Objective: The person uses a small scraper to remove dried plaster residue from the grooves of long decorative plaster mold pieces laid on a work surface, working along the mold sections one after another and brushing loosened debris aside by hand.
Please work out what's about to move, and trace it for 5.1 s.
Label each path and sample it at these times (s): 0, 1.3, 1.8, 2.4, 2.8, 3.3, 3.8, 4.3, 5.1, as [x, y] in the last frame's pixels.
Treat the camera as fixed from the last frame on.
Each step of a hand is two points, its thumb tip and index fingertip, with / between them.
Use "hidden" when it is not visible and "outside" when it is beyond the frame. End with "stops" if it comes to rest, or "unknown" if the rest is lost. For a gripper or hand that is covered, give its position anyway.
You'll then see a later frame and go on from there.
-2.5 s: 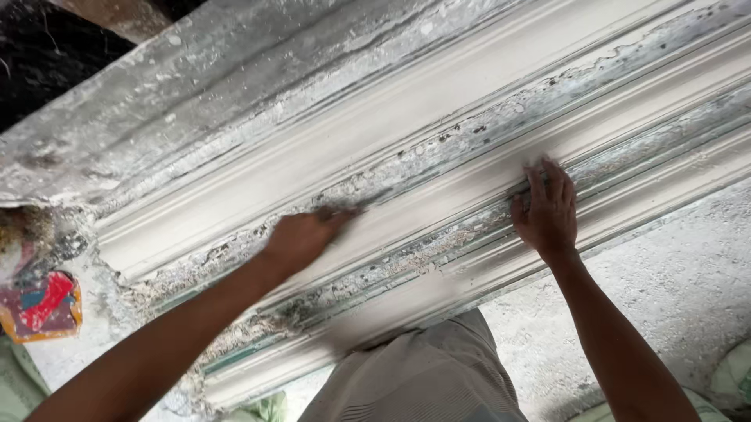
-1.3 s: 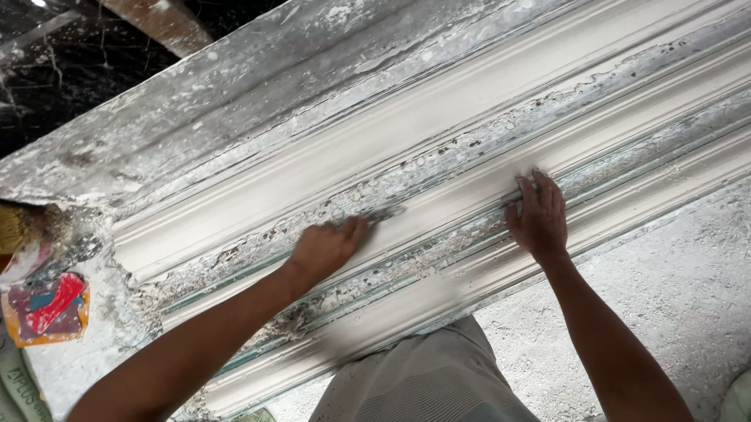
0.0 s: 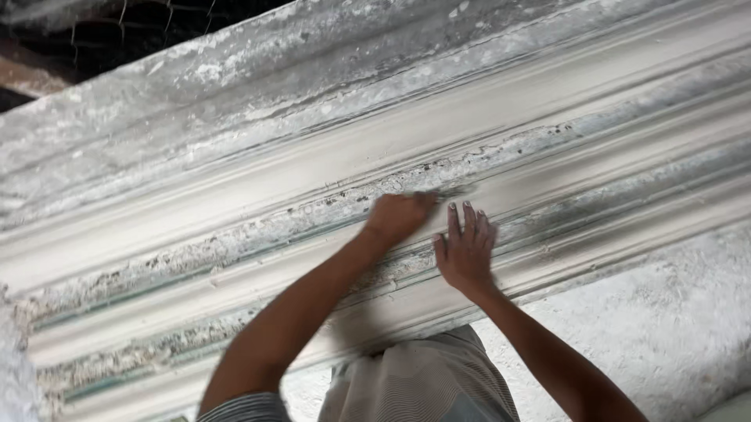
small metal scraper: [439, 196] [479, 178] [453, 189] [369, 207] [490, 166] [506, 158] [464, 194] [580, 151] [569, 137]
left hand: [430, 209]/[432, 193] [456, 186]/[467, 171] [432, 199]/[443, 187] [373, 219]/[362, 198] [475, 184]/[473, 166] [485, 176]/[484, 154] [435, 211]/[458, 188] [550, 169]/[558, 154] [570, 146]/[562, 140]
right hand: [441, 238]/[455, 209] [509, 212]/[517, 181] [600, 195]/[604, 169] [611, 180]/[616, 153] [618, 175]/[620, 149] [619, 173]/[622, 147] [652, 178]/[669, 148] [653, 177]/[668, 146] [694, 169]/[704, 140]

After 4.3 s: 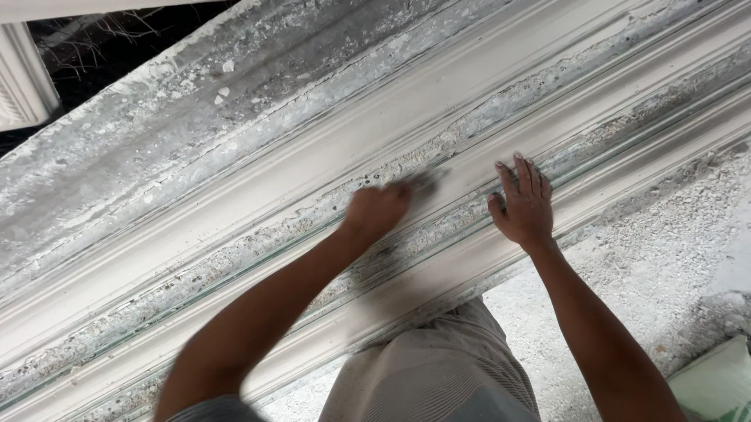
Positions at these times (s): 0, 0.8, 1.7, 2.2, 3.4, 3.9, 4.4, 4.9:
small metal scraper: [415, 183] [406, 170] [427, 177] [564, 103] [439, 155] [583, 82] [659, 35] [542, 118]
left hand: [390, 206]/[397, 189] [404, 180]/[404, 171] [400, 195]/[419, 173] [542, 126]/[548, 109] [438, 165]/[424, 153] [564, 113]/[564, 88] [643, 70]/[632, 47] [527, 138]/[544, 111]
right hand: [493, 195]/[500, 163] [533, 179]/[535, 150] [585, 145]/[593, 114] [587, 147]/[597, 113] [685, 73]/[706, 40] [688, 69]/[703, 36] [685, 76]/[702, 39] [702, 83]/[708, 50]

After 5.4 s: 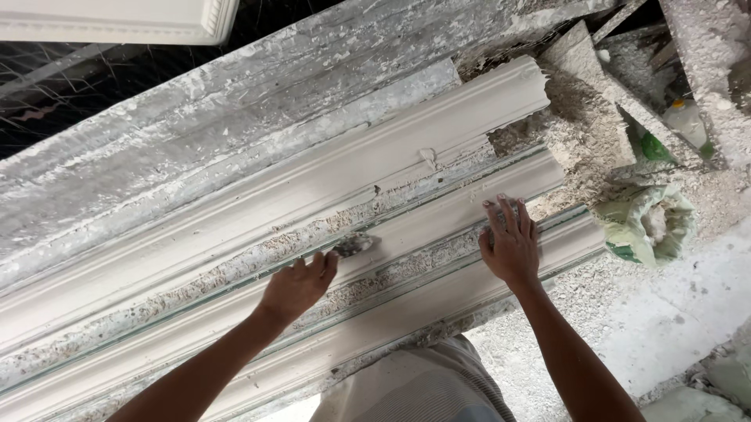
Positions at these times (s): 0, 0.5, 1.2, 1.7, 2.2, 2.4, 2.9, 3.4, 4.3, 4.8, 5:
small metal scraper: [345, 249] [343, 250] [372, 230] [393, 218] [368, 227] [377, 222] [392, 211] [408, 202] [482, 185] [471, 176] [514, 162]
left hand: [325, 265]/[337, 248] [329, 261]/[337, 249] [364, 251]/[362, 234] [380, 235]/[377, 218] [356, 239]/[354, 226] [366, 238]/[368, 221] [375, 225]/[382, 212] [389, 216]/[397, 202] [459, 191]/[471, 180] [465, 190]/[474, 180] [504, 168]/[503, 167]

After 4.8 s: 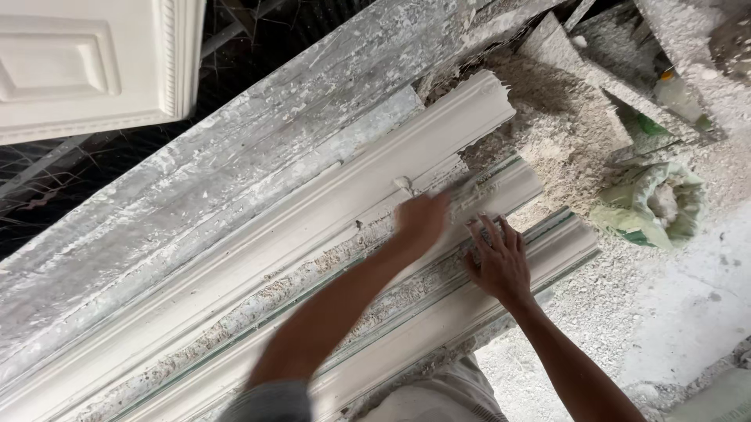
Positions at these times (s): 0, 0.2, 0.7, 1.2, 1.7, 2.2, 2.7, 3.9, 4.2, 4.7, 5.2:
small metal scraper: [451, 193] [492, 172] [452, 212] [464, 203] [502, 177] [355, 302] outside outside outside outside outside
left hand: [447, 208]/[455, 197] [484, 179]/[483, 178] [440, 233]/[443, 222] [451, 222]/[452, 210] [479, 199]/[484, 176] [354, 326]/[346, 307] outside outside outside outside outside
right hand: [468, 252]/[471, 222] [473, 248]/[473, 219] [469, 251]/[471, 222] [468, 249]/[471, 219] [472, 247]/[476, 225] [477, 232]/[473, 206] [286, 356]/[279, 345] outside outside outside outside

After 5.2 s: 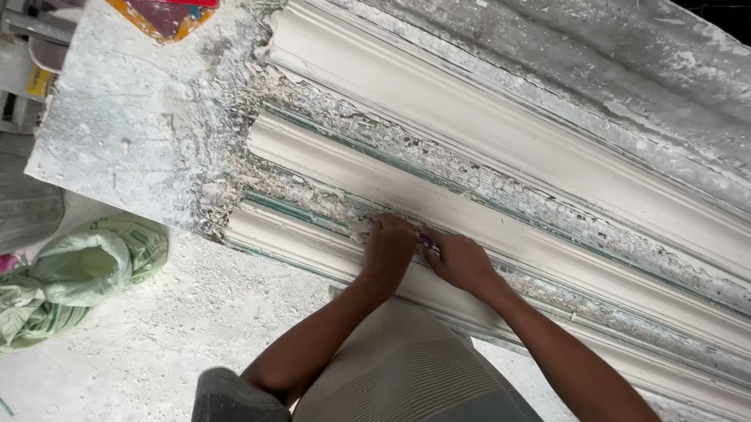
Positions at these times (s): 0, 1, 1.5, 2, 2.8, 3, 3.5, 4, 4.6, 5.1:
small metal scraper: [422, 239] [381, 226] [376, 225] [363, 209] [375, 199] [401, 212] [410, 214] [403, 208] [392, 194] [414, 215]
left hand: [405, 236]/[399, 225] [363, 228]/[352, 208] [375, 246]/[370, 241] [355, 215]/[362, 199] [353, 201]/[370, 191] [378, 210]/[395, 200] [384, 212]/[401, 206] [385, 204]/[398, 197] [380, 192]/[391, 183] [399, 210]/[406, 204]
right hand: [435, 256]/[427, 229] [396, 246]/[392, 219] [420, 280]/[419, 274] [521, 288]/[539, 280] [526, 285]/[554, 279] [525, 285]/[551, 279] [526, 285]/[550, 283] [519, 287]/[542, 285] [521, 288]/[541, 284] [502, 271]/[528, 276]

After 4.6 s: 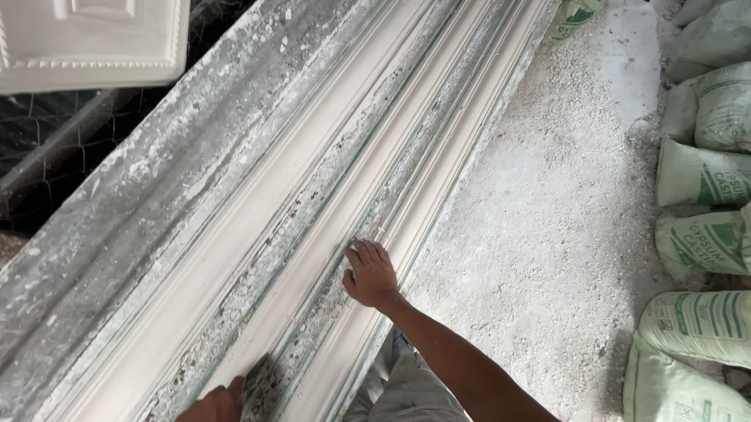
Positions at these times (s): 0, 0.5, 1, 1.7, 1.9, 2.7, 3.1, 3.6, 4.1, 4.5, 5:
small metal scraper: [251, 376] [261, 369] [263, 383] [268, 369] [264, 372] [258, 377] [283, 340] [306, 299] [283, 333] [318, 275] [303, 302]
left hand: [241, 395]/[241, 375] [248, 390]/[251, 374] [252, 415]/[254, 382] [254, 404]/[256, 378] [252, 406]/[254, 379] [245, 409]/[247, 386] [270, 365]/[272, 343] [290, 320]/[289, 319] [276, 355]/[275, 332] [308, 292]/[308, 281] [289, 324]/[291, 300]
right hand: [348, 271]/[348, 250] [329, 288]/[339, 262] [327, 295]/[339, 267] [332, 296]/[343, 268] [332, 296]/[341, 269] [330, 296]/[340, 269] [331, 294]/[338, 272] [334, 298]/[335, 277] [337, 303]/[339, 280] [334, 305]/[339, 280] [391, 333]/[387, 320]

